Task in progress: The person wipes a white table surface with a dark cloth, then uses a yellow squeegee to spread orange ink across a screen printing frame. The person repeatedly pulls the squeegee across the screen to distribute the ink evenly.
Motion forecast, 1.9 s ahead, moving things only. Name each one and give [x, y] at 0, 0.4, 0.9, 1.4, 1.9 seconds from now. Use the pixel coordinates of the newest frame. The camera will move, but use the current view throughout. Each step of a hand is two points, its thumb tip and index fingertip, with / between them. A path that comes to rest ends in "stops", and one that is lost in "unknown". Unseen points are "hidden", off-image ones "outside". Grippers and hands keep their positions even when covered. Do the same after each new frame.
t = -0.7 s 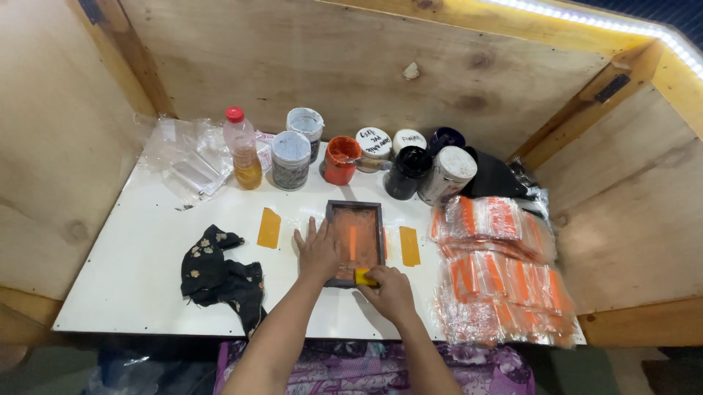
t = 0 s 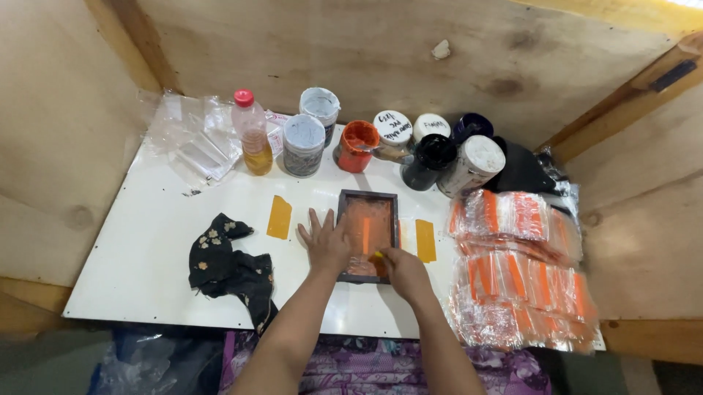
yellow squeegee: [377, 257] [379, 233] [365, 220] [384, 250] hidden
right hand: [384, 258]/[380, 253] [386, 228]/[384, 225] [373, 227]/[366, 221] [385, 259]/[391, 259] [373, 260]/[377, 266]

